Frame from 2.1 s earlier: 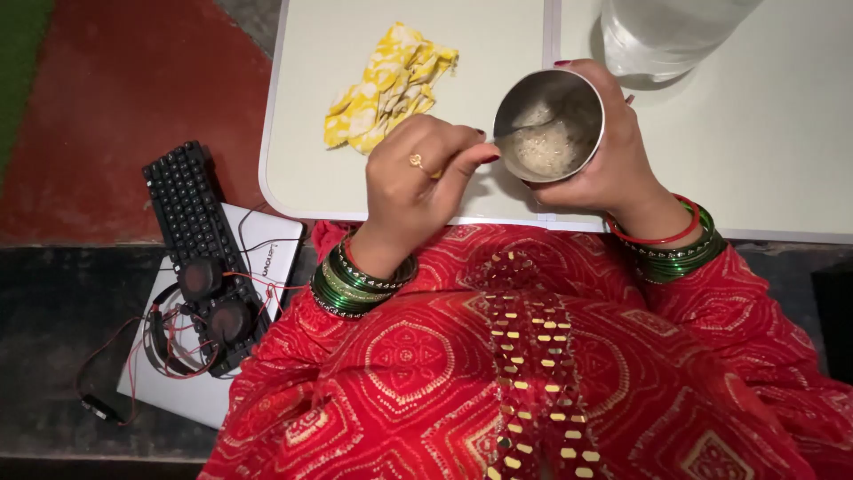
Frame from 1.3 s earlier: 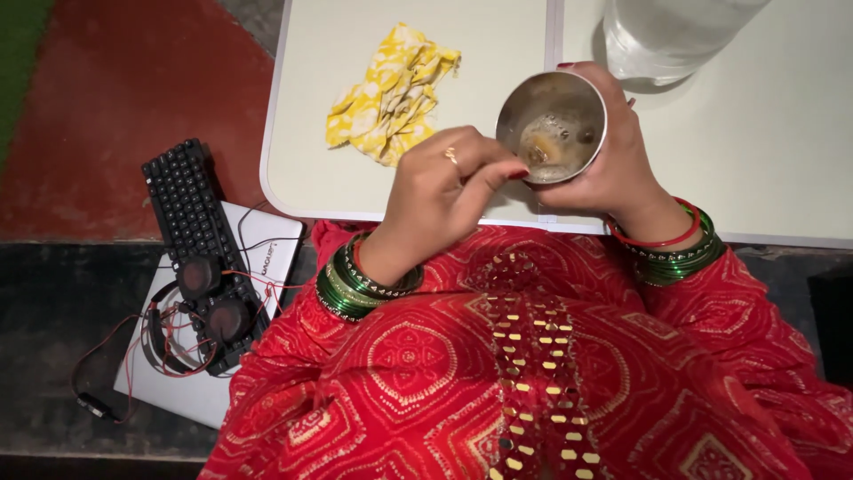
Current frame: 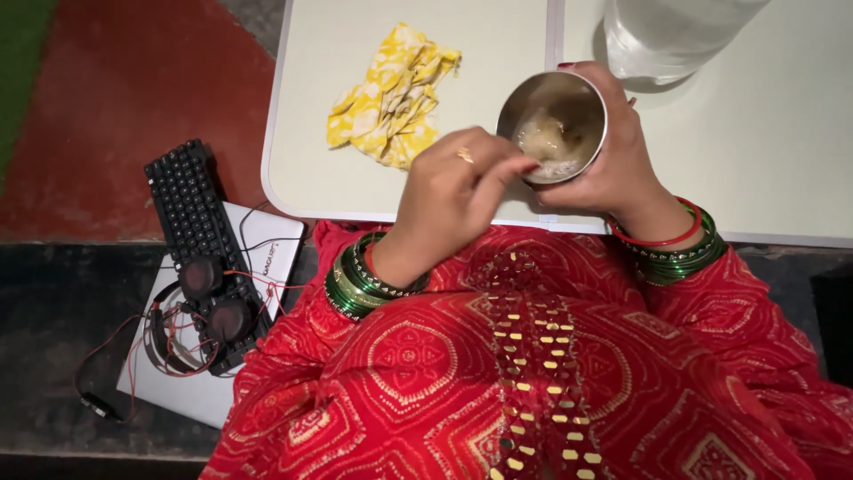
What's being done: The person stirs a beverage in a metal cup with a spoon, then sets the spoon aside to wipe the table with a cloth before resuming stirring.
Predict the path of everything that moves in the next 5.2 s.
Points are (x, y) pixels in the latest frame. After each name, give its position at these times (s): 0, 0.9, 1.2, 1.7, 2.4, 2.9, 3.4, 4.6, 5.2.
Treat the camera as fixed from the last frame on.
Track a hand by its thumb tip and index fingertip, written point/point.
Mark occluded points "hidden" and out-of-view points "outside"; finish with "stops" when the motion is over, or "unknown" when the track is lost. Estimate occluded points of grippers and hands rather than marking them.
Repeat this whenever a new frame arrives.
metal spoon: (537, 157) (525, 145) (525, 152) (526, 149) (522, 146) (526, 141) (547, 165) (538, 154) (525, 137)
left hand: (516, 162)/(523, 157) (506, 146)/(506, 146) (511, 153)/(511, 153) (501, 154)/(512, 149) (503, 149)/(505, 149) (510, 144)/(504, 146) (534, 173)/(532, 171) (521, 160)/(519, 158) (502, 144)/(508, 143)

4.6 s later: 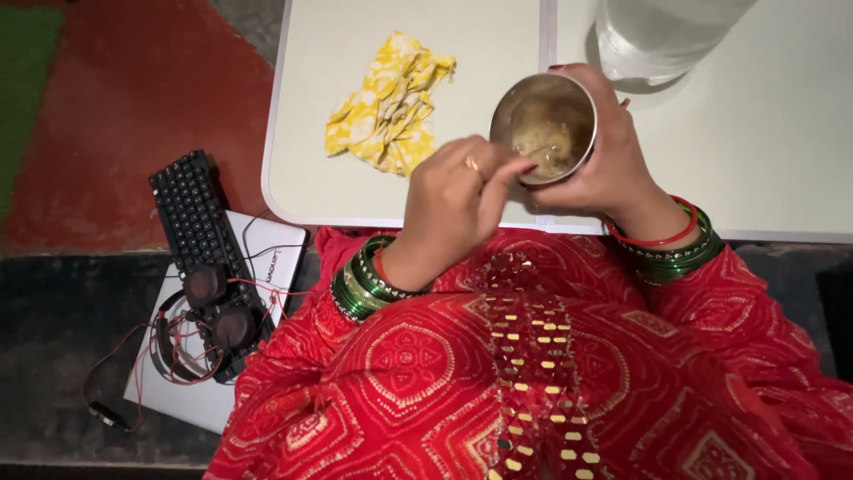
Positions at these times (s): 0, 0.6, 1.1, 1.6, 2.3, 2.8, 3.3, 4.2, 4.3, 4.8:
metal spoon: (530, 157) (517, 142) (522, 152) (534, 169) (532, 160) (500, 148) (525, 167) (528, 161) (531, 161) (542, 171)
left hand: (514, 164)/(512, 162) (495, 149)/(500, 147) (515, 159)/(502, 165) (523, 177)/(511, 175) (516, 171)/(517, 167) (484, 178)/(466, 176) (528, 182)/(518, 176) (521, 172)/(509, 165) (533, 180)/(516, 173) (538, 183)/(526, 178)
right hand: (523, 186)/(550, 76) (523, 184)/(550, 74) (521, 183)/(550, 74) (520, 187)/(549, 76) (519, 185)/(547, 77) (526, 195)/(572, 91) (518, 197)/(565, 87) (517, 184)/(571, 82) (514, 189)/(565, 79) (516, 184)/(566, 74)

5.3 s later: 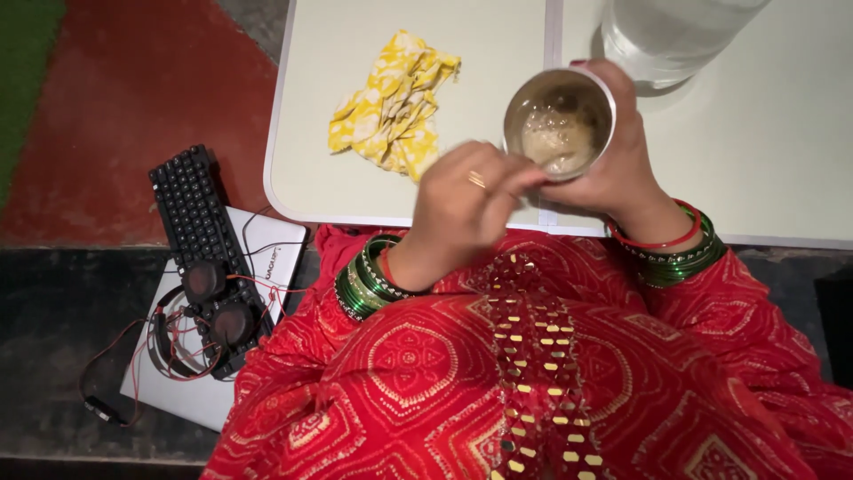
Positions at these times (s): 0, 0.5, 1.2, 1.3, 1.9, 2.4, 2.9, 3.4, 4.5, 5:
metal spoon: (545, 165) (526, 142) (529, 141) (546, 157) (541, 150) (542, 148) (526, 133) (547, 150) (536, 131) (557, 149)
left hand: (529, 176)/(535, 166) (514, 155)/(514, 155) (507, 159)/(525, 146) (533, 173)/(535, 165) (529, 162)/(531, 155) (527, 159)/(535, 149) (503, 143)/(512, 139) (536, 159)/(535, 151) (515, 137)/(520, 134) (547, 164)/(546, 156)

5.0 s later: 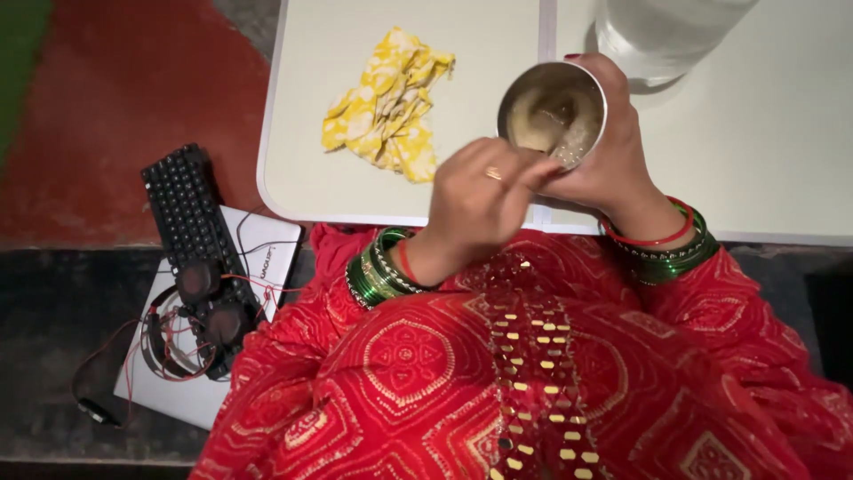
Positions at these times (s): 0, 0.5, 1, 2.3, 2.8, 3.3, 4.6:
metal spoon: (553, 151) (530, 136) (554, 154) (534, 144) (540, 152) (529, 144) (548, 157)
left hand: (544, 165)/(543, 157) (510, 147)/(521, 143) (543, 169)/(545, 162) (518, 153)/(526, 152) (521, 164)/(534, 153) (513, 160)/(527, 153) (548, 173)/(540, 174)

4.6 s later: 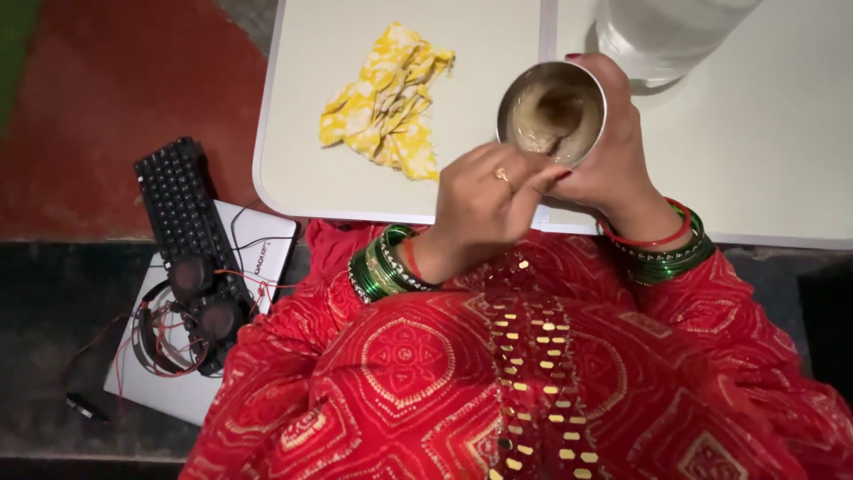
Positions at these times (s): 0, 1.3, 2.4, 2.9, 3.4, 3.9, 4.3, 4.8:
steel cup: (552, 117) (554, 119) (559, 121) (552, 131) (559, 126) (571, 131) (572, 122) (564, 123)
metal spoon: (553, 152) (551, 147) (514, 133) (531, 157) (509, 135) (523, 148) (528, 149) (515, 144)
left hand: (552, 169)/(545, 169) (532, 162)/(548, 152) (502, 147)/(497, 145) (522, 167)/(523, 162) (494, 155)/(480, 150) (503, 174)/(493, 166) (503, 171)/(503, 158) (488, 147)/(484, 138)
right hand: (516, 163)/(578, 68) (514, 169)/(575, 71) (522, 172)/(583, 71) (517, 177)/(573, 82) (526, 178)/(579, 79) (523, 180)/(599, 66) (519, 170)/(600, 58) (522, 165)/(591, 64)

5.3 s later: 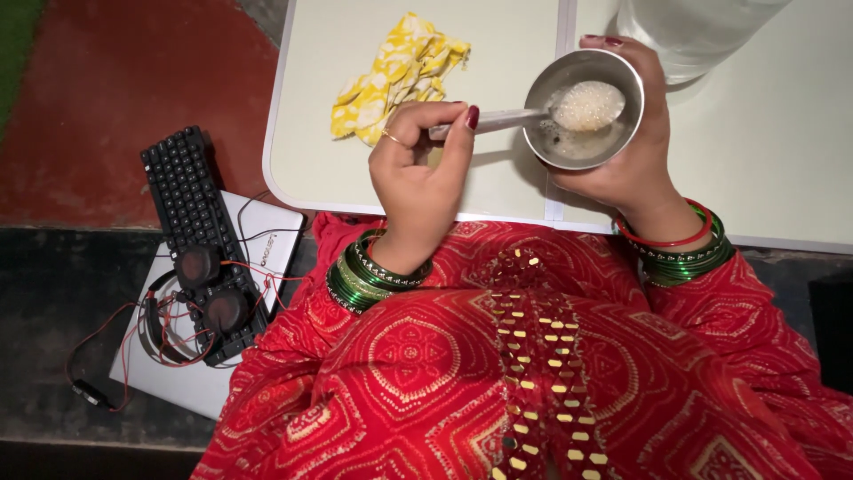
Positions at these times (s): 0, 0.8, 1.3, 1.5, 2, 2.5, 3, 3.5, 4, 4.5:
steel cup: (582, 111) (585, 111) (589, 110) (588, 108) (587, 104) (594, 99) (596, 97) (595, 99) (594, 102) (587, 106)
metal spoon: (521, 117) (529, 126) (531, 125) (521, 118) (525, 130) (521, 129) (538, 108) (532, 98) (530, 90) (551, 101)
left hand: (468, 121)/(459, 110) (472, 141)/(463, 129) (473, 142)/(464, 131) (463, 124)/(449, 116) (463, 126)/(463, 112) (475, 151)/(470, 136) (502, 146)/(491, 125) (481, 127)/(475, 110) (486, 123)/(477, 104) (509, 150)/(496, 133)
right hand: (536, 152)/(600, 55) (538, 160)/(612, 59) (542, 161)/(615, 58) (542, 158)/(614, 55) (542, 158)/(616, 51) (547, 153)/(620, 47) (557, 152)/(613, 45) (552, 160)/(622, 36) (549, 160)/(614, 47) (551, 170)/(597, 59)

